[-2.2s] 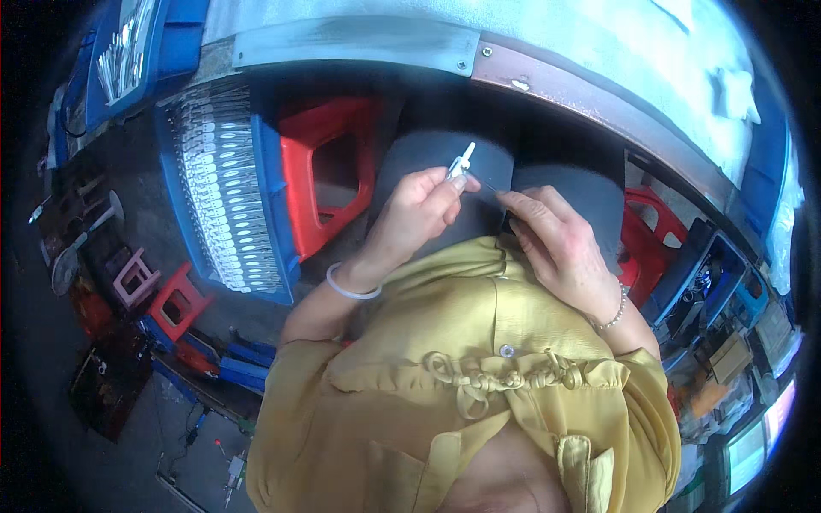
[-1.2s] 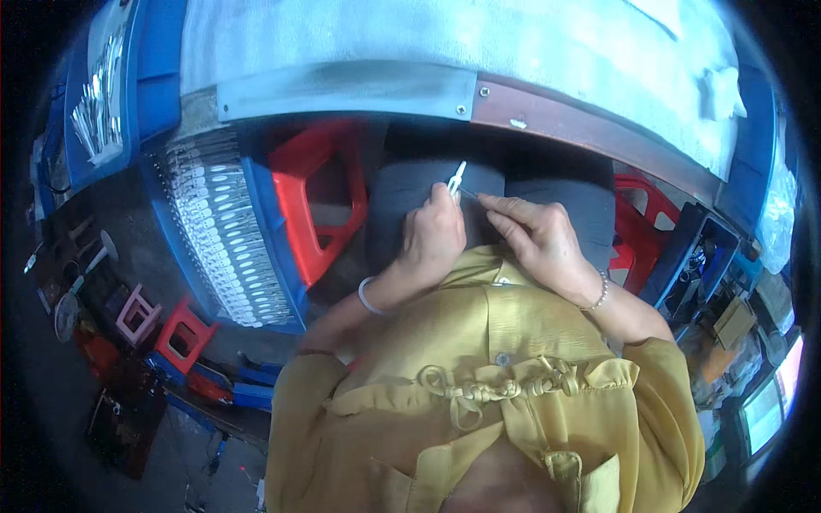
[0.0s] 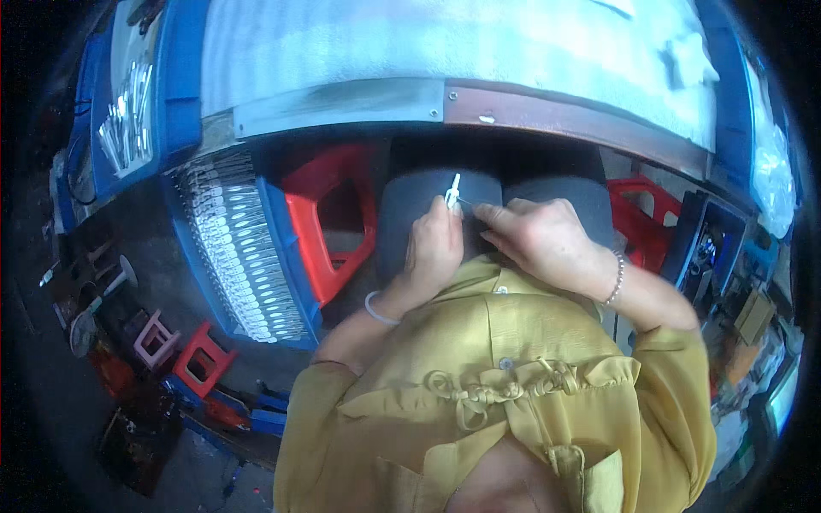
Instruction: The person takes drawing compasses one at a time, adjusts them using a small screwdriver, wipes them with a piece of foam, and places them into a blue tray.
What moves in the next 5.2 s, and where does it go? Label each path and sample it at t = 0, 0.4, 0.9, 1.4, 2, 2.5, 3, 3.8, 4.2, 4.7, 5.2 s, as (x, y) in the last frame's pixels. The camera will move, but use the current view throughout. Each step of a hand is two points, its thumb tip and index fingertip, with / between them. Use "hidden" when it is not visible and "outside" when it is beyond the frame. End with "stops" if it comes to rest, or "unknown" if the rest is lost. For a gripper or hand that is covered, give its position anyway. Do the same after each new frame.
silver drawing compass with white head: (452, 199) (450, 196) (450, 194) (452, 196) (449, 193) (447, 194) (448, 196) (444, 196) (440, 195) (464, 223) (467, 230)
small yellow-handled screwdriver: (475, 206) (473, 201) (483, 207) (476, 205) (473, 200) (487, 211) (498, 208) (473, 200) (507, 198) (509, 189) (509, 189)
left hand: (454, 208)/(450, 215) (451, 205)/(446, 213) (453, 202)/(456, 215) (454, 203)/(452, 210) (454, 202)/(448, 207) (452, 205)/(456, 213) (451, 203)/(453, 209) (448, 204)/(445, 206) (445, 207)/(456, 214) (466, 232)/(467, 216) (461, 241)/(462, 232)
right hand: (503, 229)/(486, 207) (489, 219)/(480, 204) (517, 245)/(495, 213) (506, 236)/(496, 220) (491, 223)/(480, 201) (511, 239)/(498, 213) (506, 220)/(493, 205) (487, 212)/(483, 205) (516, 217)/(512, 198) (455, 256)/(462, 269) (456, 270)/(477, 282)

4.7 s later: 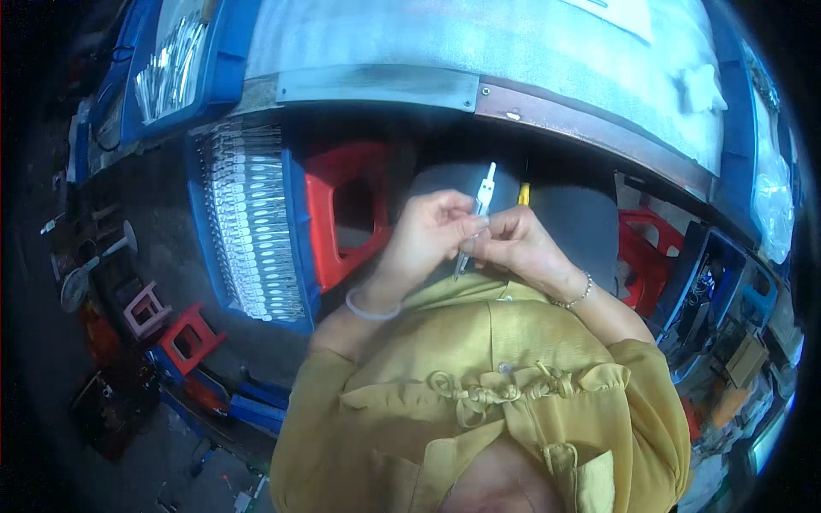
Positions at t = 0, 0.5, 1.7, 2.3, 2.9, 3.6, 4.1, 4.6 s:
silver drawing compass with white head: (478, 215) (481, 222) (472, 227) (460, 204) (468, 206) (472, 206) (469, 202) (468, 198)
small yellow-handled screwdriver: (525, 190) (525, 190) (525, 190) (523, 189) (504, 221) (514, 218) (487, 215) (510, 213)
left hand: (479, 225)/(482, 211) (475, 232)/(476, 224) (470, 223)/(490, 217) (456, 214)/(472, 207) (474, 213)/(487, 218) (477, 215)/(477, 220) (473, 209)/(468, 218) (469, 204)/(467, 208)
right hand: (467, 245)/(472, 260) (467, 258)/(485, 273) (463, 245)/(463, 258) (514, 208)/(531, 183) (530, 252)/(514, 223) (524, 232)/(516, 213) (516, 245)/(495, 213) (502, 222)/(500, 210)

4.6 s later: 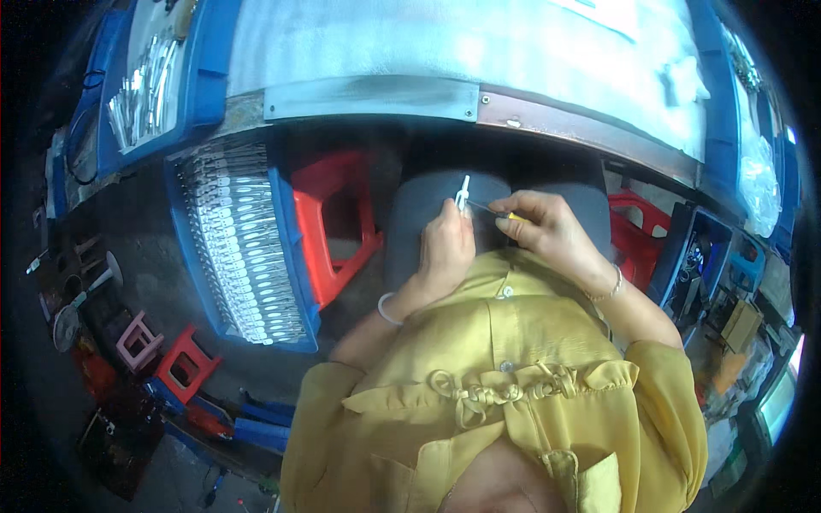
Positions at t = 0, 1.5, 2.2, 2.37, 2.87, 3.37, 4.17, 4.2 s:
silver drawing compass with white head: (462, 201) (455, 201) (436, 211) (457, 217) (473, 229) (489, 238) (455, 253) (453, 249)
small yellow-handled screwdriver: (508, 215) (475, 204) (506, 208) stops
white foam wiping piece: (685, 81) (685, 81) (685, 81) (678, 76) (676, 114) (548, 232) (463, 248) (469, 226)
left hand: (463, 208)/(461, 212) (460, 208)/(459, 216) (425, 200)/(456, 217) (442, 207)/(483, 227) (479, 243)/(480, 225) (497, 248)/(494, 225) (455, 267)/(445, 257) (452, 267)/(442, 258)
right hand: (501, 225)/(497, 212) (507, 231)/(485, 204) (623, 180)/(626, 149) (675, 75)/(695, 60) (655, 133)/(657, 93) (546, 235)/(539, 205) (490, 245)/(475, 228) (488, 237)/(474, 219)

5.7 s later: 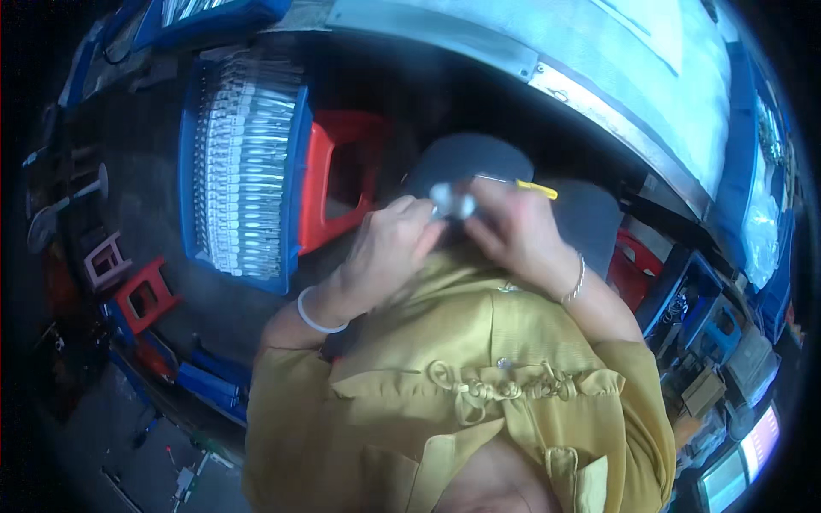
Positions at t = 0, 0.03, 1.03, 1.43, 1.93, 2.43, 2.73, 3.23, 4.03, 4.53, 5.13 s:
silver drawing compass with white head: (436, 212) (441, 208) (449, 213) (452, 214) (454, 219) (461, 232) (465, 232) (471, 255) (465, 221) (461, 212) (493, 233)
white foam wiping piece: (452, 201) (467, 178) (480, 172) (471, 173) (498, 178) (528, 164) (538, 186) (520, 204) (542, 153) (492, 177) (716, 121)
left hand: (435, 229)/(437, 210) (434, 229)/(436, 211) (442, 232)/(439, 213) (439, 231)/(439, 210) (448, 221)/(458, 251) (452, 242)/(459, 267) (458, 243)/(460, 262) (468, 273)/(471, 254) (449, 218)/(464, 248) (451, 232)/(450, 208) (486, 250)/(500, 263)
right hand: (482, 206)/(477, 182) (483, 205)/(477, 180) (483, 196)/(492, 184) (481, 189)/(490, 184) (506, 203)/(503, 175) (521, 196)/(522, 168) (534, 207)/(530, 178) (508, 218)/(501, 194) (544, 177)/(541, 149) (505, 194)/(513, 182) (632, 178)/(635, 140)

